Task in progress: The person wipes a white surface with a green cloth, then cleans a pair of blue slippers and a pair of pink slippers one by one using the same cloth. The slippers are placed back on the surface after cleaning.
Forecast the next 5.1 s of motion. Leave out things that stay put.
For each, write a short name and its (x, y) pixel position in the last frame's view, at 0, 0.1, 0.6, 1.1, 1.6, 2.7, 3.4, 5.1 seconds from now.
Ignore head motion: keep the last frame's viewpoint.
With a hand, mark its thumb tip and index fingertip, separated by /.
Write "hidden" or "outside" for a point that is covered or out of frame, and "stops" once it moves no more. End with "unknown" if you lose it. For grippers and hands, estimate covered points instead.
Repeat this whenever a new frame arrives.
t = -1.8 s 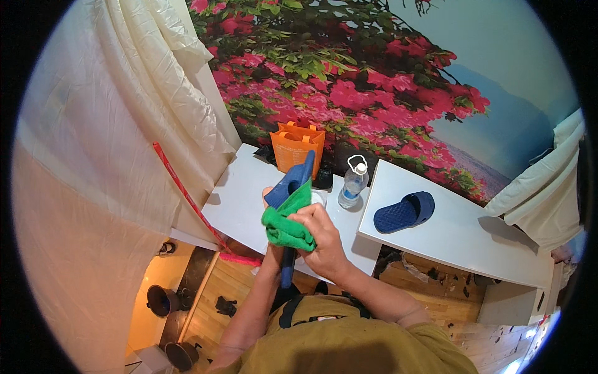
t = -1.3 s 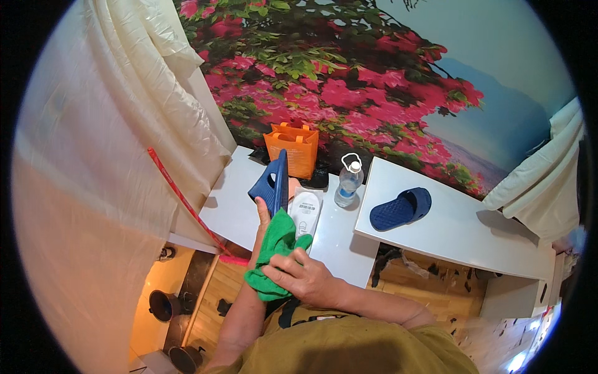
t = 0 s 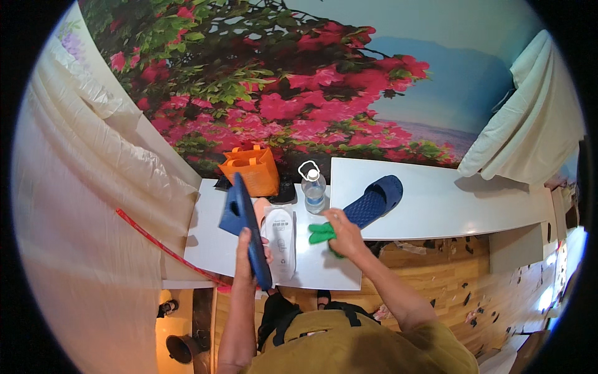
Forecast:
green cloth: (322, 234) (332, 228) (355, 240) (360, 274) (320, 285) (327, 299) (308, 296) (204, 288)
blue slipper: (245, 227) (267, 224) (336, 205) (354, 195) (354, 200) stops
pink slipper: hidden (245, 231) (245, 231) (245, 231) (245, 231) (245, 231) (247, 235) (164, 243)
white slippers in plastic wrap: (280, 243) (280, 243) (280, 243) (280, 243) (279, 244) (324, 264) stops
left hand: (243, 230)/(260, 237) (271, 232)/(275, 234) (348, 217)/(326, 199) (359, 216)/(348, 193) (276, 259)/(256, 252) (295, 250)/(272, 243) (263, 248)/(257, 246) (175, 277)/(218, 242)
right hand: (331, 239)/(325, 220) (341, 230)/(337, 211) (369, 246)/(359, 230) (367, 272)/(369, 263) (322, 285)/(323, 279) (329, 297)/(330, 294) (313, 293)/(313, 293) (212, 289)/(190, 270)

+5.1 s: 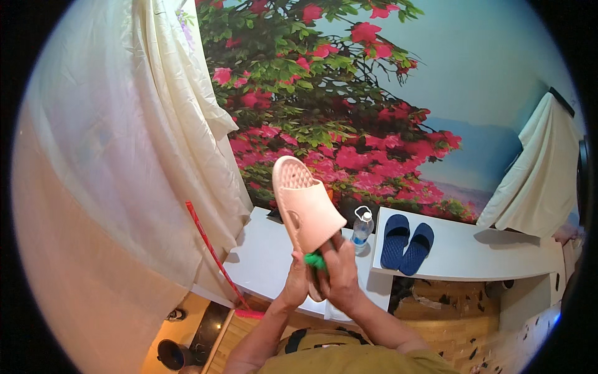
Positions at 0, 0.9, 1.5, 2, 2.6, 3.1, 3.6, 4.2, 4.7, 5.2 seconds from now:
green cloth: (315, 261) (306, 293) (285, 277) (293, 254) (296, 292) (309, 286) (300, 282) (283, 286) (280, 291) (319, 232)
pink slipper: (305, 217) (221, 233) (235, 233) (253, 240) (246, 235) (228, 240) (278, 246) (272, 240) (247, 233) (278, 236)
left hand: (289, 251)/(320, 236) (190, 234)/(243, 226) (246, 259)/(250, 240) (264, 264)/(267, 245) (251, 251)/(258, 235) (214, 249)/(261, 237) (262, 264)/(292, 245) (252, 255)/(293, 246) (232, 238)/(265, 231) (280, 259)/(268, 228)
right hand: (314, 266)/(317, 241) (318, 285)/(318, 267) (275, 292)/(287, 259) (281, 274)/(295, 241) (290, 295)/(296, 273) (325, 272)/(320, 259) (286, 288)/(300, 259) (274, 291)/(274, 263) (281, 309)/(271, 283) (304, 255)/(318, 220)

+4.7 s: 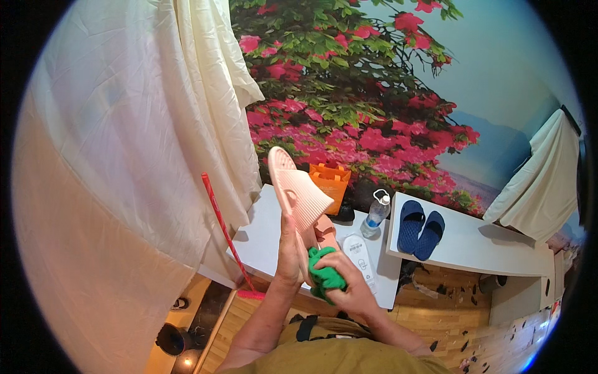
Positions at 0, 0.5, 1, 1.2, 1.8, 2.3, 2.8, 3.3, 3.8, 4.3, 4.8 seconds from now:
green cloth: (325, 272) (386, 208) (327, 254) (322, 263) (349, 227) (313, 269) (355, 253) (360, 248) (339, 271) (385, 219) (342, 234)
pink slipper: (297, 208) (335, 212) (316, 210) (313, 211) (326, 211) (314, 217) (302, 229) (338, 215) (303, 215) (322, 222) (306, 236)
left hand: (278, 213)/(310, 206) (334, 237)/(313, 204) (302, 222)/(311, 207) (294, 220)/(315, 213) (328, 236)/(317, 210) (288, 224)/(317, 217) (277, 227)/(300, 216) (294, 236)/(310, 221) (251, 202)/(293, 168) (291, 236)/(320, 198) (307, 253)/(319, 198)
right hand: (325, 291)/(317, 263) (365, 232)/(388, 195) (318, 276)/(318, 247) (319, 283)/(319, 253) (340, 248)/(349, 215) (311, 286)/(309, 260) (350, 253)/(351, 240) (340, 254)/(344, 238) (324, 278)/(330, 247) (372, 226)/(388, 202) (335, 248)/(345, 221)

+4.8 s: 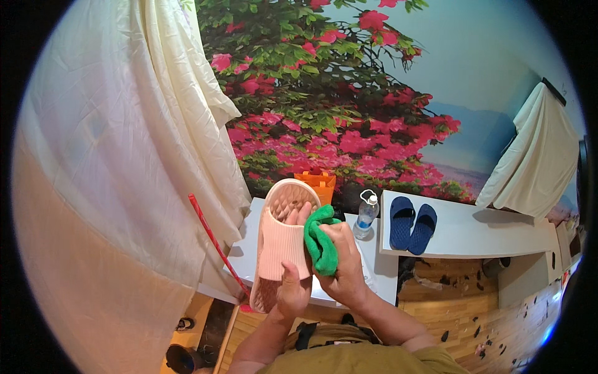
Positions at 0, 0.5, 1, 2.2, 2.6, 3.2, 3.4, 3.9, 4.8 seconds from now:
green cloth: (320, 240) (313, 248) (329, 271) (342, 254) (320, 296) (327, 269) (321, 287) (329, 228) (324, 276)
pink slipper: (283, 245) (282, 236) (275, 228) (314, 249) (309, 249) (301, 251) (283, 250) (292, 258) (288, 252)
left hand: (282, 261)/(294, 207) (267, 245)/(292, 201) (221, 226)/(267, 190) (264, 278)/(323, 209) (260, 269)/(315, 207) (286, 275)/(328, 205) (297, 264)/(308, 200) (332, 256)/(331, 217) (341, 252)/(330, 224)
right hand: (316, 254)/(321, 227) (307, 264)/(311, 238) (338, 267)/(336, 250) (334, 265)/(341, 247) (313, 311)/(315, 287) (318, 279)/(322, 263) (316, 295)/(316, 280) (334, 241)/(334, 211) (337, 281)/(323, 272)

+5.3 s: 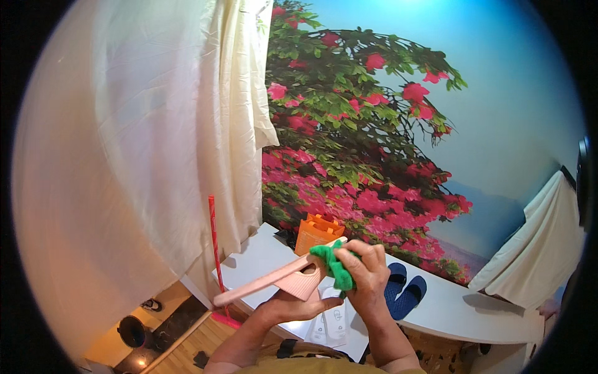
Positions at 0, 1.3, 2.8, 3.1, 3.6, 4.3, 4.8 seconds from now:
green cloth: (335, 264) (347, 282) (352, 268) (354, 268) (368, 258) (343, 274) (321, 287)
pink slipper: (285, 276) (294, 266) (305, 277) (312, 275) (328, 271) (318, 260) (314, 236)
left hand: (336, 293)/(333, 267) (303, 268)/(318, 273) (300, 259)/(321, 261) (297, 256)/(318, 257) (305, 250)/(323, 246) (292, 242)/(308, 235) (284, 225)/(305, 212)
right hand: (340, 268)/(340, 253) (336, 287)/(339, 275) (343, 271)/(363, 256) (346, 271)/(363, 258) (368, 264)/(365, 256) (325, 284)/(342, 267) (300, 287)/(323, 266)

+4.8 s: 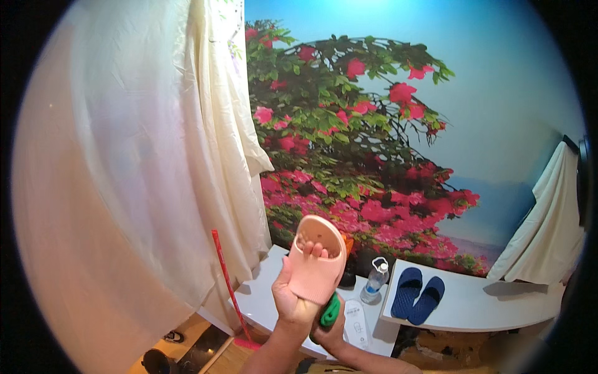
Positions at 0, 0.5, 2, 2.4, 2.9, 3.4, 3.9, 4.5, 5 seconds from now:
green cloth: (330, 310) (341, 311) (338, 320) (373, 279) (328, 291) (376, 283) (338, 291) (350, 314) (331, 340)
pink slipper: (315, 263) (311, 272) (313, 316) (311, 313) (309, 321) (307, 311) (309, 312) (294, 304) (319, 302)
left hand: (281, 258)/(301, 243) (261, 269)/(275, 252) (305, 310)/(337, 287) (284, 292)/(326, 292) (296, 291)/(322, 293) (281, 279)/(328, 285) (286, 278)/(321, 275) (260, 271)/(304, 265) (303, 301)/(311, 282)
right hand: (310, 313)/(329, 290) (321, 318)/(331, 294) (338, 324)/(326, 313) (381, 272)/(383, 257) (328, 302)/(327, 283) (383, 278)/(390, 262) (339, 306)/(343, 287) (352, 309)/(356, 295) (331, 314)/(329, 305)

